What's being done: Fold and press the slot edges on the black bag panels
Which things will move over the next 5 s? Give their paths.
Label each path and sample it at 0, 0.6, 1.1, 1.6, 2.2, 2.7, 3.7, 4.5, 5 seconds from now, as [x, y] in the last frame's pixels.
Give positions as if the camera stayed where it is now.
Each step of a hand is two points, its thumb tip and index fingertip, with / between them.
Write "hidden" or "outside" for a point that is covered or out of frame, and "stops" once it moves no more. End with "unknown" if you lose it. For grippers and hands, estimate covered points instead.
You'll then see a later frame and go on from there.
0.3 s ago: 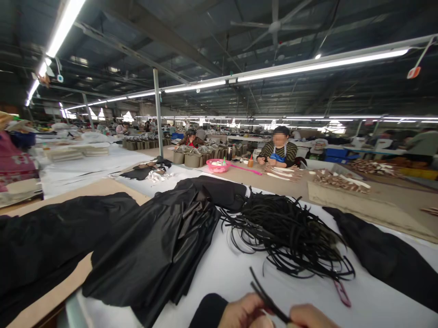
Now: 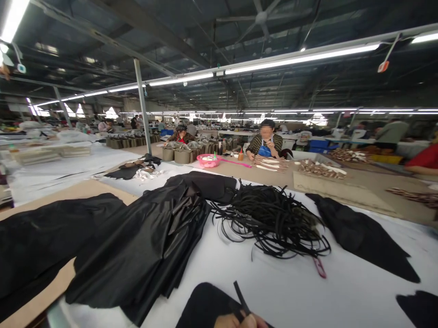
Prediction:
thin black strip: hidden hidden outside outside outside outside [201, 317] outside outside

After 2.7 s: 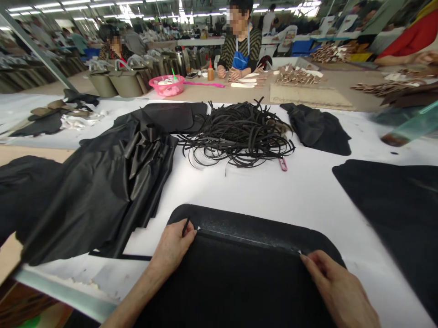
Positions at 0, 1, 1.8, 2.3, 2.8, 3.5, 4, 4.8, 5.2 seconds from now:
thin black strip: [144, 258] [180, 227] [144, 263] [156, 250] [190, 237] [154, 239] [150, 244] [251, 251] [250, 233]
left hand: [193, 229]/[191, 237] [193, 228]/[186, 234] [194, 229]/[189, 234] [223, 263]/[242, 255] [234, 269]/[255, 258] [189, 256]/[206, 245] [190, 264]/[210, 246] [201, 246]/[200, 257] [199, 222]/[195, 228]
right hand: [302, 256]/[309, 273] [313, 259]/[314, 272] [310, 258]/[318, 269] [293, 272]/[272, 251] [270, 270]/[255, 248] [310, 285]/[292, 259] [306, 294]/[298, 273] [310, 258]/[308, 261] [306, 245]/[305, 251]

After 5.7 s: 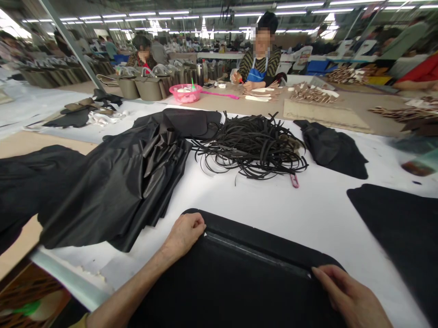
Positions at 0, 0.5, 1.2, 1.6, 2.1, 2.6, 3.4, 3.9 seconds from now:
thin black strip: [256, 247] [254, 248] [250, 247] [249, 247] [252, 246] [247, 243] stops
left hand: [204, 225]/[202, 232] [202, 225]/[202, 232] [198, 238]/[213, 230] [193, 242]/[214, 233] [209, 244]/[228, 234] [232, 256]/[255, 247] [179, 235]/[197, 226] [241, 304]/[260, 294]
right hand: [313, 271]/[315, 282] [313, 267]/[319, 284] [322, 271]/[324, 283] [320, 271]/[324, 283] [305, 274]/[289, 256] [268, 270]/[258, 249] [335, 291]/[314, 274] [256, 234]/[254, 232]

